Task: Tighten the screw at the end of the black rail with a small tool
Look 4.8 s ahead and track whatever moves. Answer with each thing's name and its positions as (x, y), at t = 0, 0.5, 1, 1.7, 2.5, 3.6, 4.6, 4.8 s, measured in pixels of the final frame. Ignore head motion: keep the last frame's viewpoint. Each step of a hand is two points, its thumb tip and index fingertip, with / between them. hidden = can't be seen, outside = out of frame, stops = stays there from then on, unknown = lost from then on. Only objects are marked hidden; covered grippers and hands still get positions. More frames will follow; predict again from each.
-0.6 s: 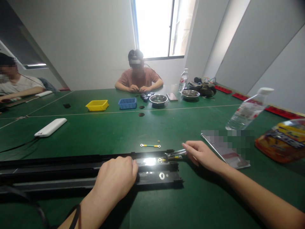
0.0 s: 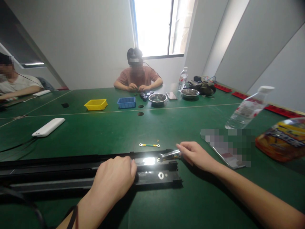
small silver wrench: (172, 153) (172, 154) (173, 161) (175, 161) (173, 153) (175, 161) (172, 155) (173, 154)
right hand: (175, 145)/(182, 157) (175, 146)/(182, 157) (177, 159)/(186, 172) (178, 158)/(191, 169) (176, 146)/(183, 157) (178, 160)/(192, 173) (176, 149)/(185, 159) (176, 148)/(184, 159)

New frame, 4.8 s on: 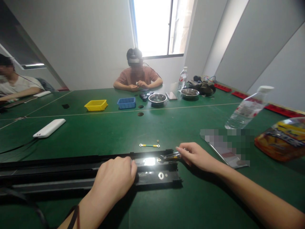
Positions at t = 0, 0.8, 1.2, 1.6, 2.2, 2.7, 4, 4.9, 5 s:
small silver wrench: (173, 155) (173, 154) (173, 154) (172, 156) (174, 161) (175, 161) (174, 160) (174, 154) (174, 153)
right hand: (176, 148)/(184, 159) (176, 148)/(184, 158) (176, 149)/(184, 158) (174, 150)/(181, 160) (176, 159)/(187, 171) (177, 159)/(189, 171) (176, 160)/(190, 170) (178, 148)/(186, 159) (177, 148)/(185, 158)

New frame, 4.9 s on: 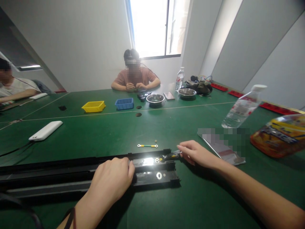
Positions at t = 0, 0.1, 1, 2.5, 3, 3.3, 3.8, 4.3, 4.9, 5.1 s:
small silver wrench: (172, 154) (171, 153) (170, 158) (171, 152) (172, 161) (172, 161) (173, 161) (173, 156) (171, 153) (171, 153)
left hand: (131, 162)/(125, 171) (130, 162)/(125, 171) (130, 162)/(125, 172) (157, 180)/(148, 173) (157, 185)/(152, 169) (156, 185)/(153, 166) (157, 186)/(153, 167) stops
right hand: (175, 148)/(183, 158) (175, 147)/(182, 157) (173, 155)/(183, 163) (174, 147)/(182, 158) (174, 160)/(186, 171) (174, 158)/(188, 169) (174, 160)/(189, 168) (176, 152)/(188, 161) (173, 147)/(180, 158) (173, 148)/(180, 159)

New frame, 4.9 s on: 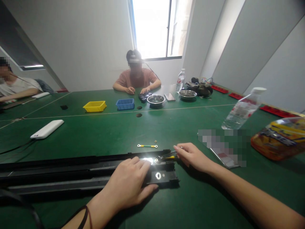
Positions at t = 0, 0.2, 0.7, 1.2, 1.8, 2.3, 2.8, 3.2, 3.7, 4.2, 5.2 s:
small silver wrench: (171, 153) (171, 153) (171, 161) (172, 161) (172, 159) (171, 154) (171, 154) (172, 161) (172, 161) (173, 153) (171, 154)
right hand: (173, 148)/(180, 158) (172, 148)/(179, 159) (173, 160)/(186, 170) (173, 159)/(188, 169) (175, 158)/(190, 166) (177, 147)/(183, 158) (174, 148)/(181, 160) (174, 159)/(182, 170) (175, 160)/(189, 171) (177, 146)/(185, 158) (173, 146)/(177, 158)

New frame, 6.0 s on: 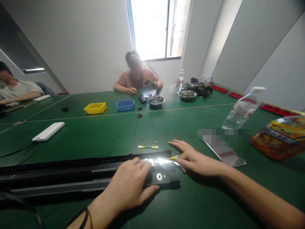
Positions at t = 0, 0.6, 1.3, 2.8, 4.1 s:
small silver wrench: (173, 162) (173, 163) (172, 155) (174, 163) (172, 162)
right hand: (175, 161)/(185, 174) (176, 161)/(185, 174) (178, 147)/(185, 161) (177, 159)/(187, 172) (175, 162)/(182, 172)

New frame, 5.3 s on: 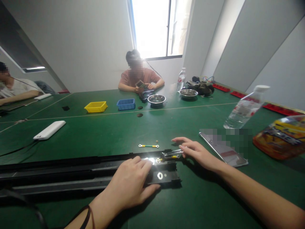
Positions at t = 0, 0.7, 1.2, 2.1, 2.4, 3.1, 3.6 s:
small silver wrench: (173, 153) (173, 161) (174, 161) (175, 159) (176, 156) stops
right hand: (180, 147)/(185, 160) (176, 160)/(184, 170) (177, 161)/(187, 173) (178, 154)/(188, 166) (185, 147)/(188, 164) (189, 155)/(189, 164) (189, 154)/(188, 163)

